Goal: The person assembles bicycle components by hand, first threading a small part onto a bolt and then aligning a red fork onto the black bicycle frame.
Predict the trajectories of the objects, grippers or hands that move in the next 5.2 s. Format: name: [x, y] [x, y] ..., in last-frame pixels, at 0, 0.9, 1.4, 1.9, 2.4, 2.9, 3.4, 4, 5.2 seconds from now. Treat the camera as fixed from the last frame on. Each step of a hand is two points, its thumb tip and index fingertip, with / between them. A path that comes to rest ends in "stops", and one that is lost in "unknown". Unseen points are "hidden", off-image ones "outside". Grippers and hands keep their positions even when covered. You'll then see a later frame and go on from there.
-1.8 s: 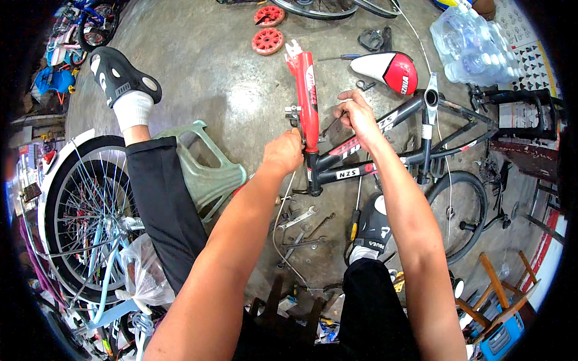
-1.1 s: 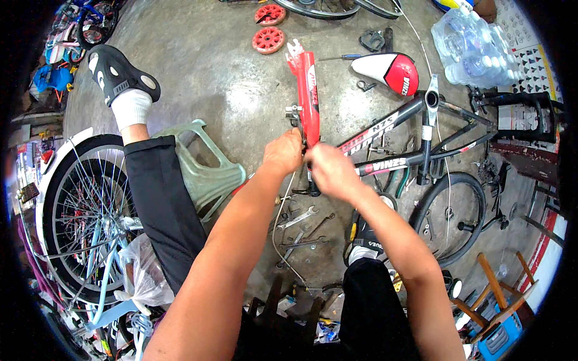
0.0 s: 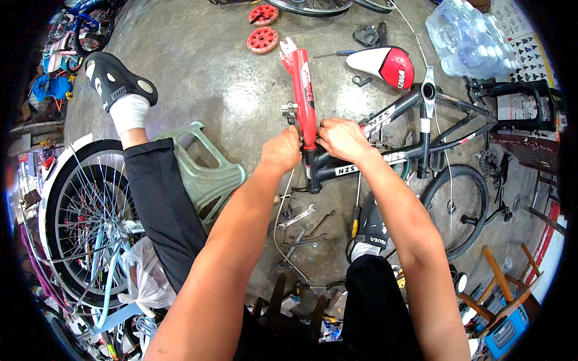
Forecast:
dark metal wrench: hidden hidden hidden hidden hidden hidden [391, 132] [382, 132] [320, 109]
right hand: [320, 140]/[327, 139] [341, 103]/[344, 102] [387, 103]/[391, 104] [395, 143]/[400, 140] [384, 146]/[390, 146] [381, 136]/[386, 133] [395, 138]/[402, 135] [391, 157]/[385, 146] [319, 115]/[323, 114]

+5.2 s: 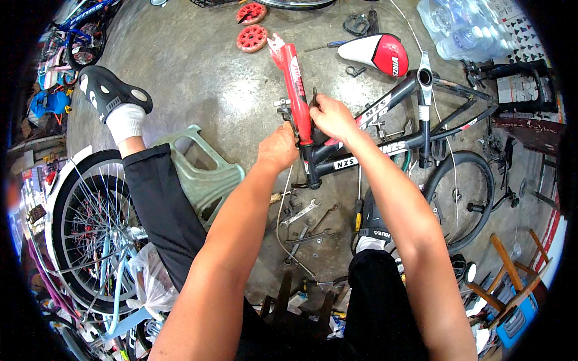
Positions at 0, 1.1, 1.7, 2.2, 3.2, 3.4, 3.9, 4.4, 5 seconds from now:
dark metal wrench: [314, 103] [318, 112] [316, 110] [316, 110] [316, 109] [313, 111] [314, 113] [315, 135] hidden
right hand: [313, 109]/[318, 108] [316, 100]/[321, 105] [314, 99]/[319, 95] [316, 165]/[315, 157] [316, 93]/[319, 99] [312, 94]/[318, 99] [313, 101]/[320, 104] [326, 155]/[321, 147] [322, 133]/[323, 131]

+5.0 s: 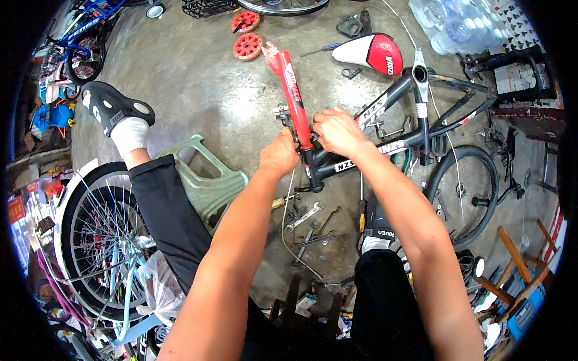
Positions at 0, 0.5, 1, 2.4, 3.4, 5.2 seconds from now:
left hand: [295, 147]/[287, 139] [295, 147]/[287, 138] [295, 147]/[287, 139] [293, 146]/[286, 139] [295, 146]/[288, 140] [273, 183]/[262, 172]
right hand: [322, 136]/[323, 134] [321, 133]/[319, 132] [322, 133]/[320, 131] [318, 142]/[319, 136] [329, 154]/[327, 148] [333, 129]/[332, 122]

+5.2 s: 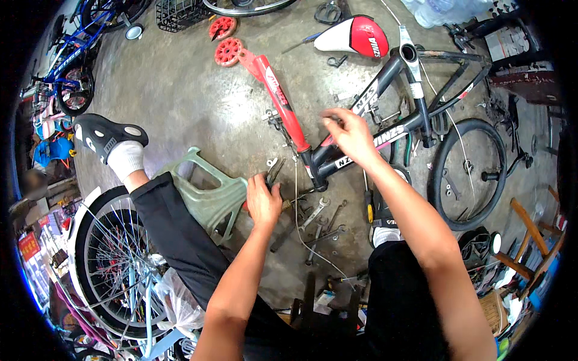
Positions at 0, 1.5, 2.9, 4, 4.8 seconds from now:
dark metal wrench: hidden [298, 137] [397, 174] [349, 177] [321, 213]
dark pliers with reddish handles: [274, 174] hidden [266, 187] stops
left hand: [275, 184]/[263, 175] [311, 144]/[296, 147] [368, 178]/[355, 181] [344, 196]/[333, 199] [278, 224]/[269, 222]
right hand: [326, 122]/[324, 115] [373, 153]/[370, 152] [377, 151]/[374, 150] [385, 146]/[382, 144] [375, 147]/[373, 145]

